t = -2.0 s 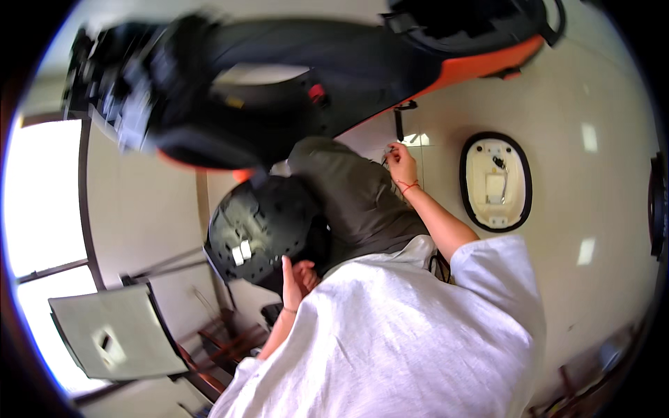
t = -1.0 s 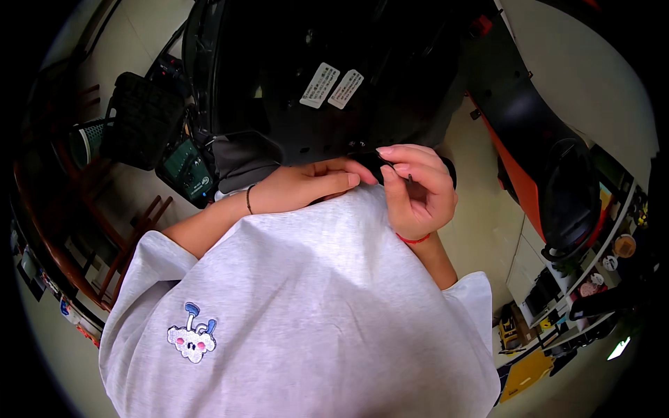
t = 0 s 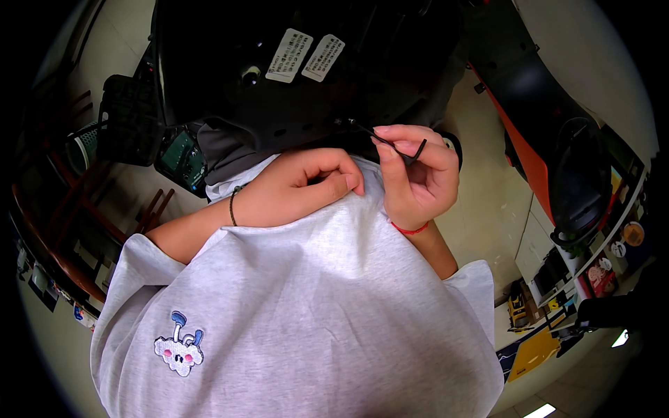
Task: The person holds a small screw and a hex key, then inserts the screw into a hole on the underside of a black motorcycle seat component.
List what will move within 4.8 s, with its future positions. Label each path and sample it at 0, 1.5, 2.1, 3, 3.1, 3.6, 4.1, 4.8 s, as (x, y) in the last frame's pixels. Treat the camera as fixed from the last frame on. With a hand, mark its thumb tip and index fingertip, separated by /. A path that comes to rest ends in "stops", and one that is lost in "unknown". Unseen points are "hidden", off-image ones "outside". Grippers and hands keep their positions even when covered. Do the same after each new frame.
black L-shaped hex key: (388, 143) (390, 152) (383, 153) (385, 149) (385, 148) (387, 151) (379, 158) (389, 145)
left hand: (351, 181)/(360, 190) (368, 137)/(393, 147) (365, 131)/(397, 140) (363, 125)/(393, 144) (362, 124)/(393, 145) (365, 126)/(400, 146) (359, 126)/(387, 151) (363, 128)/(397, 144)
right hand: (375, 146)/(403, 144) (380, 171)/(406, 185) (386, 166)/(405, 154) (381, 184)/(403, 159) (377, 191)/(400, 162) (390, 154)/(409, 144) (396, 170)/(405, 162) (389, 176)/(407, 164)

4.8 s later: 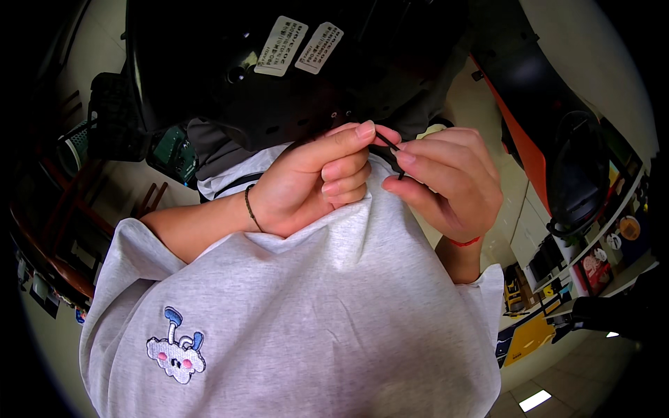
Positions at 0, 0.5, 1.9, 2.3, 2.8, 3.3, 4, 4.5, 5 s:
black L-shaped hex key: (388, 143) (385, 148) (385, 154) (379, 147) (384, 155) (444, 185) (419, 180) (426, 176) (415, 182)
small silver screw: (349, 114) hidden hidden hidden hidden (359, 179) (363, 163) (367, 162) (369, 161)
left hand: (361, 123)/(396, 142) (360, 122)/(391, 144) (359, 117)/(391, 146) (353, 114)/(384, 146) (355, 117)/(394, 147) (349, 183)/(410, 143) (357, 157)/(397, 133) (355, 161)/(403, 129) (363, 165)/(404, 133)
right hand: (388, 175)/(408, 165) (411, 152)/(405, 114) (387, 184)/(398, 164) (363, 177)/(387, 155) (374, 155)/(378, 134) (463, 198)/(441, 167) (403, 188)/(412, 169) (415, 189)/(422, 165) (400, 202)/(411, 177)

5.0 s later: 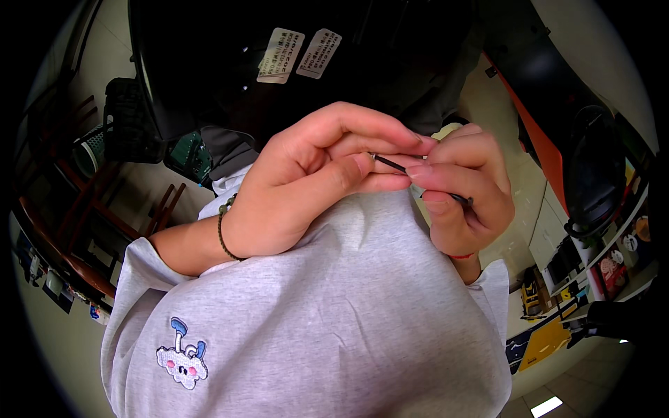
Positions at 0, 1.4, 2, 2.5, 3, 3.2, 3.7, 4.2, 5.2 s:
black L-shaped hex key: (418, 177) (396, 164) (342, 101) (315, 61) (314, 73) (320, 76) (312, 99) (299, 107) (285, 110)
small silver screw: (371, 156) (339, 104) (280, 56) (249, 44) (245, 46) (250, 47) (252, 49) (249, 59) (250, 57)
left hand: (365, 160)/(406, 126) (329, 102)/(370, 100) (251, 105)/(313, 40) (189, 131)/(292, 49) (248, 166)/(333, 90) (313, 235)/(336, 176) (304, 157)/(268, 117) (302, 129)/(288, 101) (296, 126)/(276, 79)
right hand: (404, 197)/(413, 171) (392, 194)/(394, 162) (348, 129)/(336, 100) (325, 75)/(310, 41) (311, 82)/(298, 49) (305, 84)/(304, 51) (273, 100)/(276, 66) (252, 111)/(257, 67) (253, 102)/(258, 64)

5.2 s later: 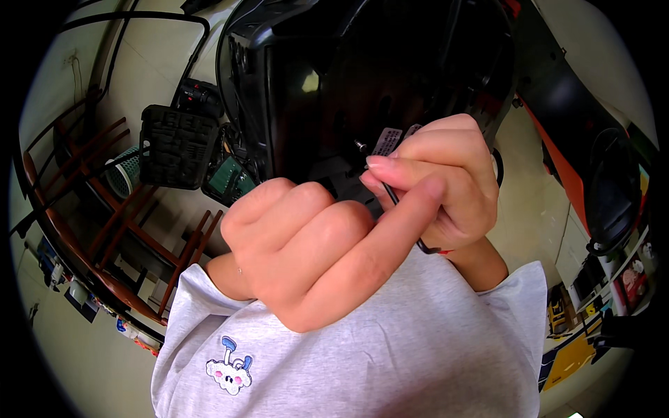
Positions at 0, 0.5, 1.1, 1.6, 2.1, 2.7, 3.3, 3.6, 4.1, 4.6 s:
black L-shaped hex key: (395, 200) (399, 196) (397, 195) (398, 182) (400, 180) (397, 179) (395, 176) (393, 178) (389, 183) (388, 177)
small silver screw: (361, 146) (358, 145) (355, 142) (356, 138) (358, 140) (352, 139) stops
left hand: (393, 205)/(402, 186) (385, 207)/(396, 188) (374, 211)/(396, 179) (376, 194)/(390, 182) (371, 190)/(399, 174) (363, 182)/(390, 164) (365, 182)/(379, 160) (363, 178)/(383, 160) (358, 178)/(380, 165) (357, 179)/(372, 161)
right hand: (357, 181)/(379, 164) (397, 198)/(426, 174) (428, 228)/(443, 214) (416, 224)/(434, 231) (429, 211)/(441, 198) (433, 202)/(453, 197) (407, 238)/(433, 215) (411, 194)/(437, 186) (419, 207)/(455, 199) (410, 234)/(428, 214)

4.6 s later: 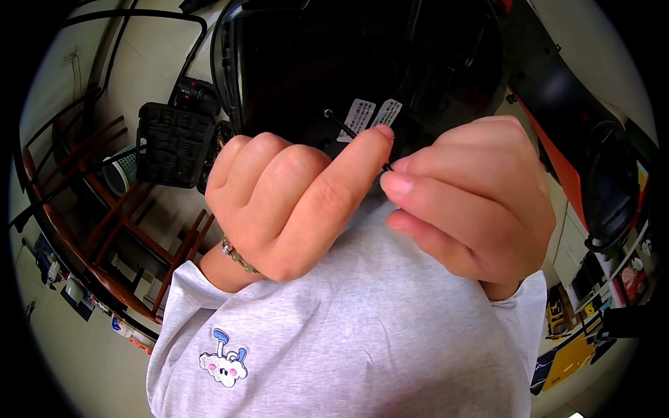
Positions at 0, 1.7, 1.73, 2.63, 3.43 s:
right hand: (393, 209)/(408, 182) (368, 199)/(415, 175) (376, 192)/(416, 174) (384, 183)/(423, 197) (371, 223)/(388, 188)

